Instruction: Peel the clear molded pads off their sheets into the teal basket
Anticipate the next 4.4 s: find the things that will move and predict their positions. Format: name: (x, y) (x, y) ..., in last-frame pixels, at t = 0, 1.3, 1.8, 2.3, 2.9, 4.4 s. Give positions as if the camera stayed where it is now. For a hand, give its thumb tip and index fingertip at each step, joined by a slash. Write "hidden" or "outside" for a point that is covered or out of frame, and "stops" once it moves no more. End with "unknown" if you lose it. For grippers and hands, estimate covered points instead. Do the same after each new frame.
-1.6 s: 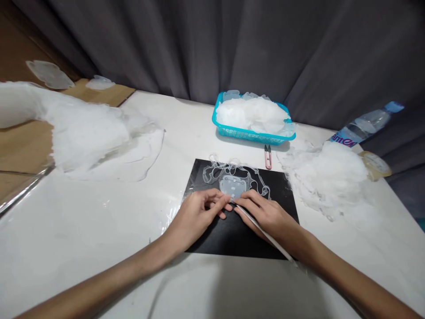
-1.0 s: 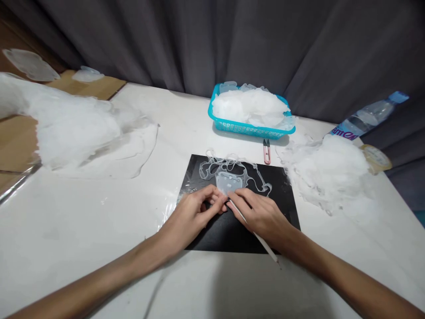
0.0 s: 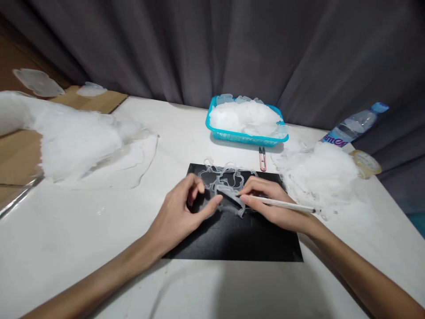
white stick tool: (279, 204) (245, 234) (263, 193) (248, 211) (236, 224) (236, 221)
clear molded pad: (229, 198) (219, 207) (215, 201) (220, 208) (219, 209) (212, 215)
left hand: (218, 198)/(202, 197) (231, 205)/(230, 207) (219, 191)/(211, 203) (221, 198)/(219, 200) (229, 202)/(229, 205) (220, 206)/(214, 199)
right hand: (242, 197)/(241, 203) (239, 206)/(235, 211) (259, 191)/(261, 194) (242, 203)/(234, 189) (237, 206)/(228, 203) (232, 212)/(228, 217)

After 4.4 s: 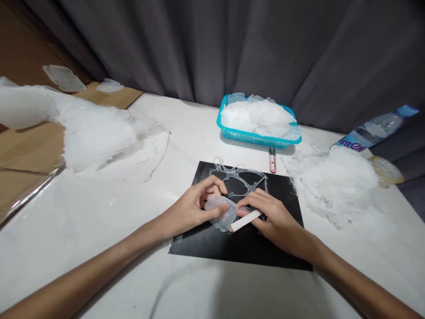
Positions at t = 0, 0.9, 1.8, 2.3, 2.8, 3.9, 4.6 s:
white stick tool: (245, 221) (241, 226) (263, 200) (355, 173) (377, 155) (303, 165) (262, 190)
clear molded pad: (221, 213) (220, 221) (217, 208) (216, 202) (217, 199) hidden hidden
clear cut-out sheet scrap: (242, 182) (240, 183) (247, 191) (299, 172) hidden hidden hidden
left hand: (230, 205)/(223, 197) (238, 210)/(232, 217) (221, 189)/(221, 198) (217, 181)/(216, 189) (207, 171)/(216, 181) (139, 126)/(113, 109) (100, 133)/(95, 125)
right hand: (241, 212)/(237, 216) (239, 218)/(237, 221) (260, 188)/(259, 175) (304, 169)/(302, 175) (382, 156)/(370, 155) (306, 152)/(305, 159) (268, 174)/(265, 177)

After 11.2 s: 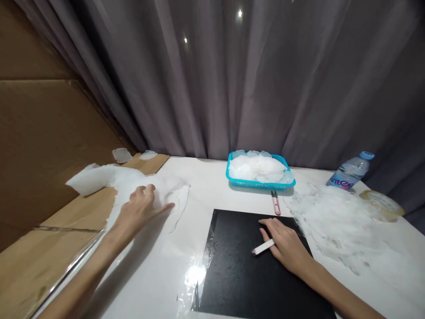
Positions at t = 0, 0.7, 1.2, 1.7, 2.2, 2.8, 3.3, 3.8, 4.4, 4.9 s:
white stick tool: (264, 246) (263, 249) (275, 276) (259, 281) (276, 259) (275, 279) (281, 273) (321, 259) outside (314, 251)
clear sheet of molded pads: (143, 188) (73, 176) (232, 231) (247, 239) (249, 244) (242, 236) (239, 239) (254, 232) (252, 265) (250, 262)
left hand: (174, 197)/(158, 192) (36, 165)/(21, 169) (224, 207)/(233, 215) (249, 236)/(243, 243) (239, 225)/(233, 231) (229, 217)/(228, 221) (224, 212)/(219, 210) (195, 194)/(202, 183) (269, 246)/(268, 219) (263, 271)/(259, 235)
right hand: (265, 230)/(258, 225) (265, 233)/(258, 227) (261, 249)/(260, 231) (245, 265)/(255, 222) (278, 234)/(271, 207) (280, 268)/(257, 244) (289, 255)/(287, 254) (303, 247)/(300, 258) outside (294, 260)/(299, 291)

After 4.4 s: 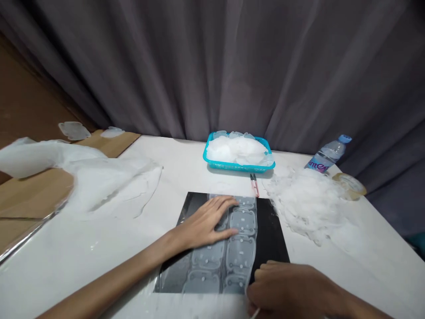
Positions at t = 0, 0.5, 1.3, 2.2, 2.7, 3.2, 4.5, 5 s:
white stick tool: (255, 314) (279, 234) (266, 221) (265, 230) (267, 247) (279, 192) (263, 227) (273, 221)
clear sheet of molded pads: (222, 248) (220, 245) (220, 243) (220, 244) (221, 242) (219, 242) (214, 241) (214, 241)
clear molded pad: (244, 204) (236, 206) (235, 206) (236, 208) (235, 206) (241, 184) (191, 173) (223, 207)
left hand: (239, 230)/(241, 204) (230, 254)/(231, 220) (237, 225)/(236, 196) (238, 226)/(236, 196) (238, 226)/(234, 186) (238, 218)/(225, 174) (198, 160)/(195, 167) (229, 190)/(228, 199)
right hand: outside (258, 244)/(261, 272) (244, 221)/(241, 221) (245, 222)/(244, 221) (244, 221)/(234, 216) (253, 185)/(249, 189) (246, 198)/(244, 204) (242, 201)/(238, 200)

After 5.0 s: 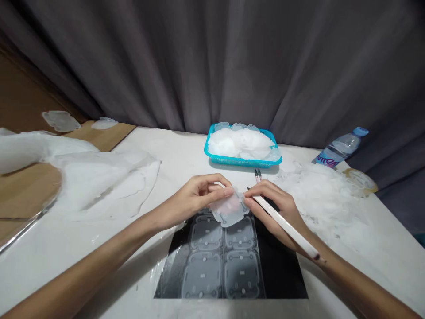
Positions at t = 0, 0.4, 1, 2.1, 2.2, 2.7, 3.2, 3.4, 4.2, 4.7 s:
white stick tool: (286, 225) (296, 230) (293, 238) (260, 226) (261, 228) (245, 226) (237, 223) (236, 224) (235, 231) (238, 231)
clear molded pad: (228, 208) (235, 215) (229, 209) (224, 125) (221, 135) hidden hidden hidden hidden hidden
left hand: (235, 190)/(233, 199) (240, 208)/(237, 207) (239, 216)/(244, 215) (229, 122)/(225, 119) (232, 131)/(229, 126) (204, 233)/(210, 202) (209, 231)/(212, 202) stops
right hand: (249, 202)/(245, 201) (252, 204)/(248, 209) (254, 212)/(249, 208) (240, 200)/(237, 203) (241, 200)/(237, 203) (219, 224)/(218, 223) (211, 224)/(214, 223) stops

